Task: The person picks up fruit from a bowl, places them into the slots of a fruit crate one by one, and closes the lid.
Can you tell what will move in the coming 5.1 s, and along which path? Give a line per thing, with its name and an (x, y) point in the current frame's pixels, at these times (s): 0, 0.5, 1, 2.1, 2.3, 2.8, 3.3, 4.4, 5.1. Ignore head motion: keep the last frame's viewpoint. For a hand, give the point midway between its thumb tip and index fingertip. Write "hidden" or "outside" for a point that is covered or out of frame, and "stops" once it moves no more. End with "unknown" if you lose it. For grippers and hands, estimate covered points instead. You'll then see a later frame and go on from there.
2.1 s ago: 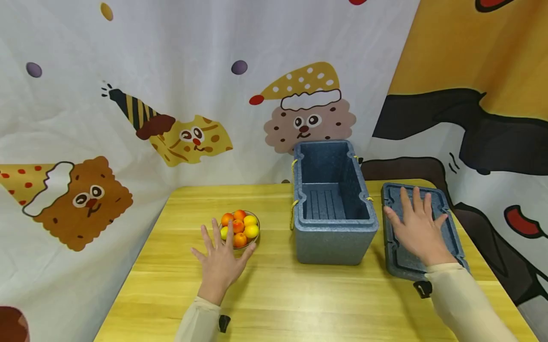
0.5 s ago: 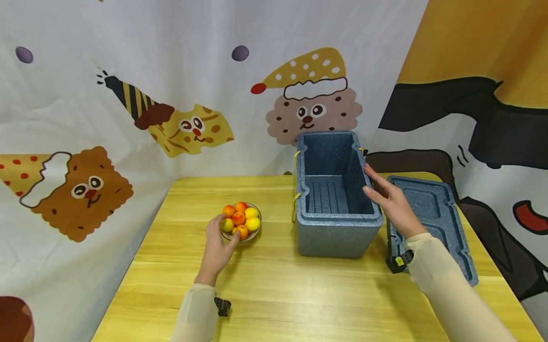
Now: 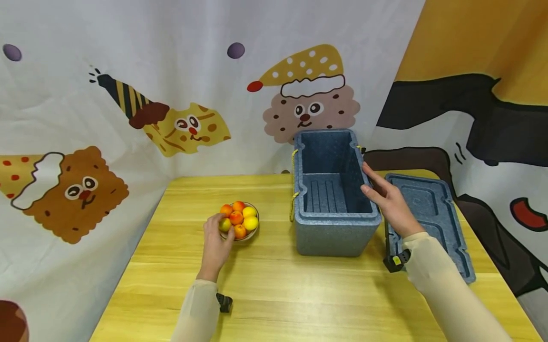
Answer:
small yellow lemon: (225, 224) (226, 224) (226, 224) (250, 184) (264, 170) (304, 139) (322, 127) (323, 163) (345, 182)
left hand: (230, 223) (228, 226) (227, 225) (248, 185) (262, 170) (302, 139) (320, 125) stops

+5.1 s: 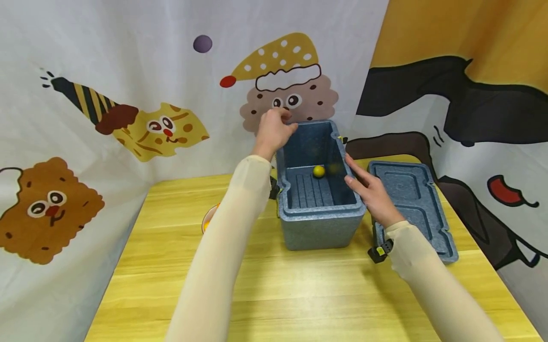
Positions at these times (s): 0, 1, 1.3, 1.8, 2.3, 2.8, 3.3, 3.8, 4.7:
left hand: (297, 119) (271, 134) (250, 149) (223, 175) (211, 207) (212, 221) (213, 226) (215, 227) (211, 222)

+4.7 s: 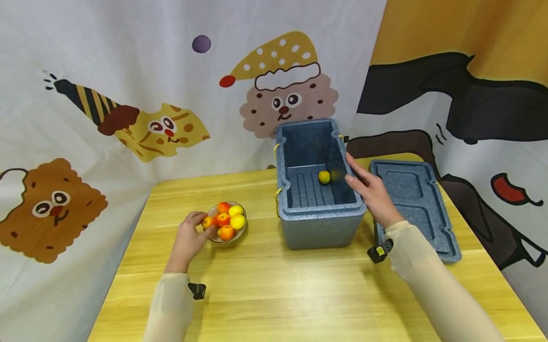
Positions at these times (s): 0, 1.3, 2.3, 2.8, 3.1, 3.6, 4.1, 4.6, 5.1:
small red-orange peach: (208, 222) (258, 142) (306, 114) (301, 120) (298, 122) (293, 180) stops
left hand: (212, 221) (263, 141) (311, 114) (306, 120) (302, 117) (283, 118) (272, 137) (263, 160) (245, 185)

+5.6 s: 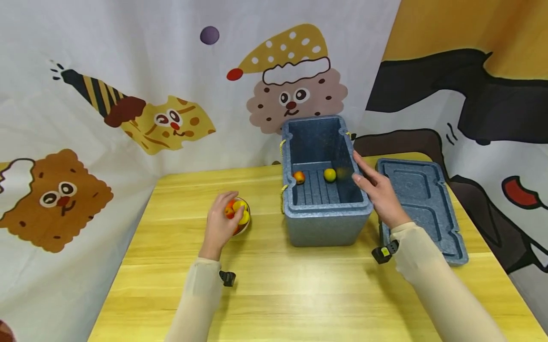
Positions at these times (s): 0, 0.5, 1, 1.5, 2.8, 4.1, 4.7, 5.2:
small yellow lemon: (244, 218) (244, 218) (243, 217) (243, 218) (249, 166) (297, 105) (301, 108) (304, 110)
left hand: (243, 201) (245, 215) (246, 218) (246, 218) (253, 165) (302, 102) (307, 106) (308, 108)

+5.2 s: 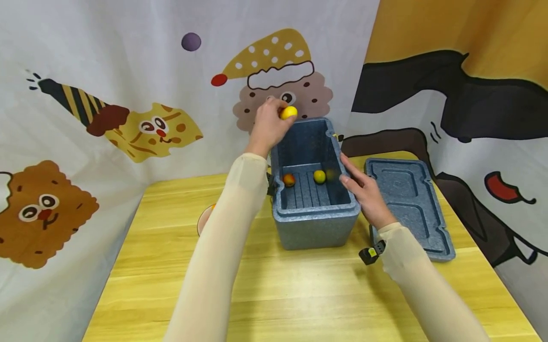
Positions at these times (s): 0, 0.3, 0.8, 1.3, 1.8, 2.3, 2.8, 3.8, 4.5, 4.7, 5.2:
small yellow lemon: (289, 113) (290, 115) (316, 157) (305, 167) stops
left hand: (293, 111) (294, 112) (290, 112) (286, 114) (275, 127) (253, 160) (237, 183) (230, 211) stops

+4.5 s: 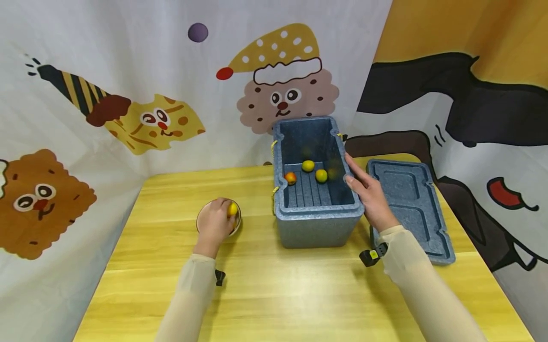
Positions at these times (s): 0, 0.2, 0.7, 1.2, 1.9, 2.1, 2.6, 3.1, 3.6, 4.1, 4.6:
small yellow lemon: (232, 209) (232, 208) (231, 208) (227, 207) (227, 193) (228, 185) (244, 155) (273, 133) (292, 120) (297, 118) (298, 120)
left hand: (233, 209) (233, 210) (234, 208) (231, 208) (230, 194) (232, 186) (249, 156) (277, 133) (297, 120) (301, 116) (301, 117)

